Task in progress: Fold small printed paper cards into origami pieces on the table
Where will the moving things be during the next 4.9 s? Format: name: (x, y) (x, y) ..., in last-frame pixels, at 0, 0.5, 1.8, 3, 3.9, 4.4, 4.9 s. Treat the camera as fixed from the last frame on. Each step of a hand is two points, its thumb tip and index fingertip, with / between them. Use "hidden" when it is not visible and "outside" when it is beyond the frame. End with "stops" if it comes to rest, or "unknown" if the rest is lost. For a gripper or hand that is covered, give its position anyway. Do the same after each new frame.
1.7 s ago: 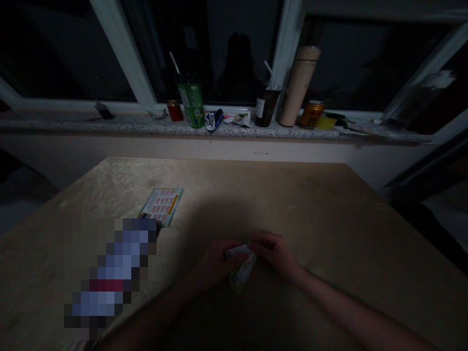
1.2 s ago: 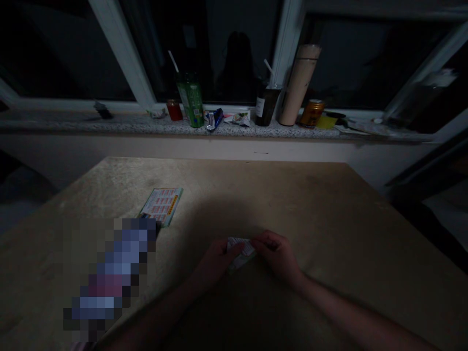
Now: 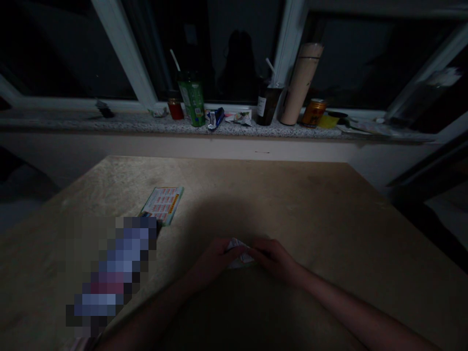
folded printed paper card: (241, 253) (241, 251) (243, 243) (242, 237) (247, 233) (247, 234) (250, 238)
left hand: (245, 248)/(242, 259) (241, 246)/(241, 256) (236, 235)/(235, 227) (243, 246)/(236, 233) (238, 237)/(237, 231) (239, 236)/(241, 237) (242, 240)/(243, 241)
right hand: (249, 251)/(258, 265) (249, 249)/(259, 264) (251, 256)/(251, 249) (255, 242)/(256, 246) (257, 239)/(257, 240) (257, 237)/(256, 226) (249, 244)/(251, 252)

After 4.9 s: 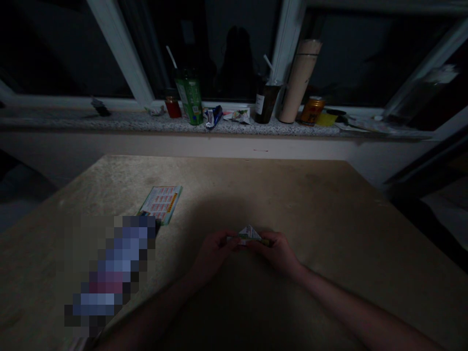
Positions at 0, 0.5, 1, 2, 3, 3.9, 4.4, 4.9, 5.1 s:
folded printed paper card: (249, 236) (248, 239) (250, 240) (246, 229) (250, 228) (233, 228) stops
left hand: (240, 239)/(242, 240) (243, 242)/(246, 255) (247, 248)/(247, 256) (236, 233)/(240, 246) (230, 225)/(236, 236) (239, 231)/(241, 230) (242, 240)/(242, 239) (243, 241)/(242, 243) (243, 240)/(243, 244)
right hand: (248, 242)/(249, 250) (248, 249)/(249, 253) (248, 248)/(249, 254) (260, 229)/(257, 249) (267, 224)/(261, 238) (253, 247)/(241, 236) (252, 249)/(245, 244) stops

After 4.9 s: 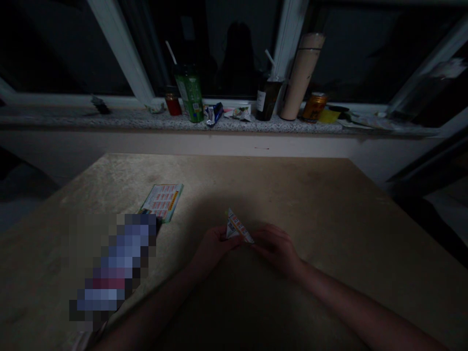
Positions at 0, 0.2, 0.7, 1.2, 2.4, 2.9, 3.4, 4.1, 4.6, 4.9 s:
folded printed paper card: (237, 227) (236, 227) (236, 228) (238, 229) (240, 223) (247, 227) (246, 227) (245, 224) (249, 230) (246, 231)
left hand: (244, 239)/(243, 241) (244, 238)/(244, 241) (244, 238)/(245, 242) (247, 245)/(246, 239) (245, 239)/(243, 231) (236, 228)/(237, 228) (236, 228)/(236, 233) (246, 236)/(248, 238) (246, 235)/(247, 242) (246, 235)/(246, 245)
right hand: (252, 246)/(250, 239) (251, 244)/(249, 240) (251, 241)/(252, 249) (250, 241)/(253, 253) (248, 243)/(253, 254) (247, 251)/(253, 263) (246, 252)/(252, 263) (248, 243)/(255, 253) (259, 227)/(258, 245) (256, 232)/(256, 249)

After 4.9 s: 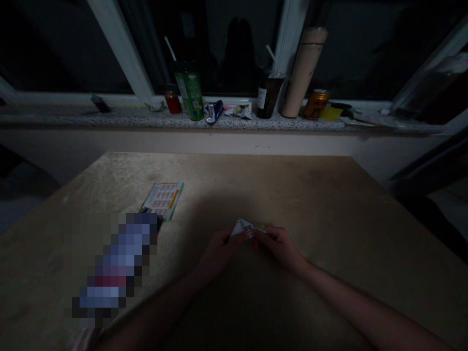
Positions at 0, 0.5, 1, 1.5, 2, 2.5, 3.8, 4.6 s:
left hand: (246, 233)/(246, 243) (244, 234)/(242, 241) (247, 238)/(244, 244) (247, 237)/(244, 244) (249, 239)/(241, 248) (240, 234)/(239, 245) (239, 227)/(247, 240) (240, 227)/(251, 230)
right hand: (256, 230)/(257, 248) (260, 227)/(257, 244) (259, 235)/(254, 247) (253, 238)/(256, 252) (253, 245)/(260, 258) (253, 247)/(264, 261) (254, 234)/(267, 247) (258, 228)/(269, 245)

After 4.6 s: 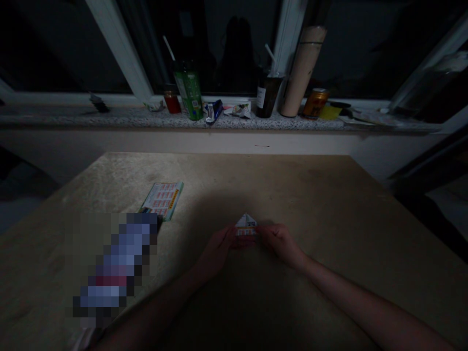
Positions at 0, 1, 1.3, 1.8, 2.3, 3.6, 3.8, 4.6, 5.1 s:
folded printed paper card: (246, 226) (254, 232) (253, 231) (250, 228) (244, 229) (243, 228) (243, 228) (248, 237) (251, 239)
left hand: (239, 227)/(250, 229) (256, 249)/(254, 224) (255, 246)/(255, 226) (253, 240)/(254, 226) (244, 228)/(250, 231) (249, 240)/(249, 230) (248, 239)/(249, 230) (253, 247)/(253, 253) (251, 239)/(253, 250)
right hand: (258, 227)/(269, 244) (263, 221)/(269, 228) (258, 229)/(262, 227) (253, 234)/(249, 216) (255, 233)/(246, 217) (263, 232)/(252, 227) (251, 231)/(251, 229) (248, 232)/(248, 231) (250, 228)/(253, 237)

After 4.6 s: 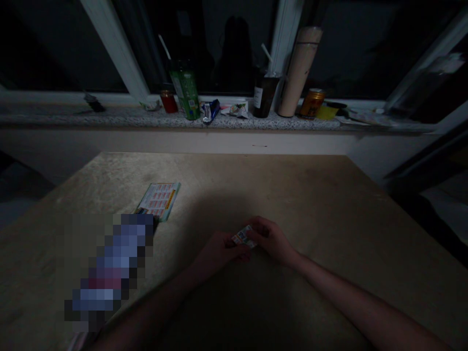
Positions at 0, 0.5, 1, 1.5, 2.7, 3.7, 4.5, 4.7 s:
left hand: (250, 247)/(250, 254) (248, 239)/(250, 250) (246, 234)/(250, 250) (246, 236)/(249, 254) (250, 246)/(248, 252) (247, 242)/(249, 248) (239, 231)/(247, 247) (238, 227)/(244, 243)
right hand: (245, 232)/(245, 231) (247, 228)/(250, 237) (247, 229)/(248, 238) (247, 230)/(249, 241) (246, 232)/(245, 243) (250, 231)/(251, 244) (251, 231)/(258, 247) (249, 233)/(253, 247)

